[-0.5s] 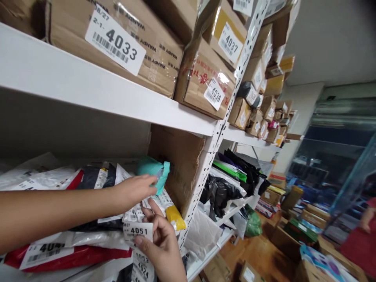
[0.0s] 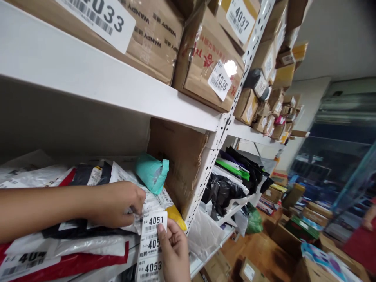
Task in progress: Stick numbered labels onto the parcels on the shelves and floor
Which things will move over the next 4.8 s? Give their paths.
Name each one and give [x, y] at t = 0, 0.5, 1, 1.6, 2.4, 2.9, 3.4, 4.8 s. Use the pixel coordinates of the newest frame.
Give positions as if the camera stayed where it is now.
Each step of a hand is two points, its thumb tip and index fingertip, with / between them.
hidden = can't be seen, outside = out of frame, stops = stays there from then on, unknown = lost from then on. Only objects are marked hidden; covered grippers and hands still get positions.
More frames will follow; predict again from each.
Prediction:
strip of numbered labels: [152, 247] [151, 229] [144, 231] [147, 236] [161, 249] [117, 253] [128, 257] hidden
teal plastic parcel: [152, 172] [152, 172] [152, 172] [152, 172] [152, 172] [158, 178] [158, 177] hidden
label 4051: [154, 222] [150, 203] [146, 205] [147, 205] [145, 205] [147, 200] [147, 200] hidden
label 4053: [150, 269] [152, 250] hidden hidden hidden hidden hidden hidden
left hand: [132, 213]/[137, 224] [140, 215]/[142, 211] [144, 204]/[140, 207] [144, 206]/[141, 209] [142, 201]/[145, 202] [147, 179]/[162, 166] [155, 180]/[167, 169] unknown
right hand: [160, 224]/[156, 218] [155, 206]/[151, 220] [153, 203]/[152, 220] [154, 206]/[149, 209] [169, 222]/[175, 248] [126, 238]/[138, 235] [128, 231]/[145, 228] unknown

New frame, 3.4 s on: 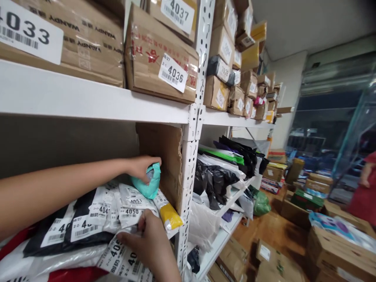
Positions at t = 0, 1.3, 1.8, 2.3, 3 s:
strip of numbered labels: [125, 262] hidden hidden hidden [165, 233]
teal plastic parcel: [147, 179] hidden hidden [144, 191] [151, 191]

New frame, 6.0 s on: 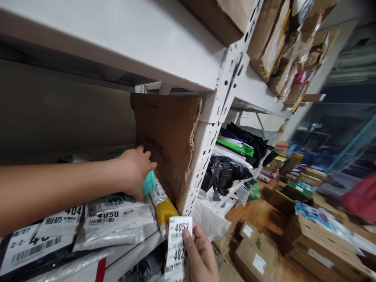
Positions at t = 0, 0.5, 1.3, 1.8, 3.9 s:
strip of numbered labels: [177, 252] [174, 269] [180, 278] outside outside
teal plastic parcel: [146, 180] [130, 177] [137, 176] stops
label 4053: [180, 229] [174, 223] [170, 215] stops
left hand: [139, 198]/[152, 169] [155, 183]/[154, 175] [159, 213]/[171, 213] [161, 216]/[172, 214] outside
right hand: [182, 226]/[178, 220] [180, 219]/[176, 227] [176, 208]/[182, 228] [188, 244]/[201, 270] outside

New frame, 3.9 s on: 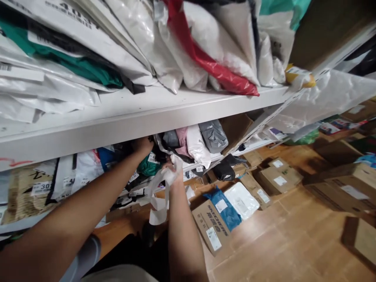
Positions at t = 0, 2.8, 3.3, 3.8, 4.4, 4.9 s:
strip of numbered labels: [162, 186] [171, 172] [173, 171] [172, 181] [159, 178] [155, 177]
silver-grey plastic parcel: [167, 141] [161, 147] [158, 151] [157, 150] [157, 151] hidden
left hand: [152, 140]/[150, 134] [152, 152]/[150, 159] [145, 153]/[143, 160] [146, 153]/[141, 158] [162, 168]/[157, 169] [156, 154]/[152, 156]
right hand: [173, 154]/[175, 160] [181, 141]/[179, 140] [185, 146]/[182, 147] [183, 153]/[175, 155] [176, 162]/[166, 166] [158, 155]/[156, 160]

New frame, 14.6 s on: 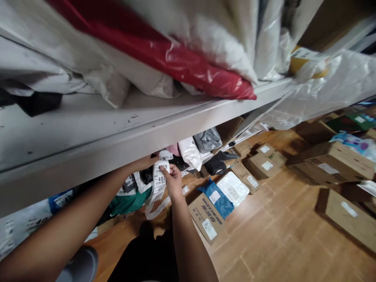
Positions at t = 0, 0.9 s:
strip of numbered labels: [159, 184] [157, 196]
left hand: [161, 157]/[159, 157] [144, 164]/[147, 167]
right hand: [162, 167]/[163, 169] [148, 174]/[155, 181]

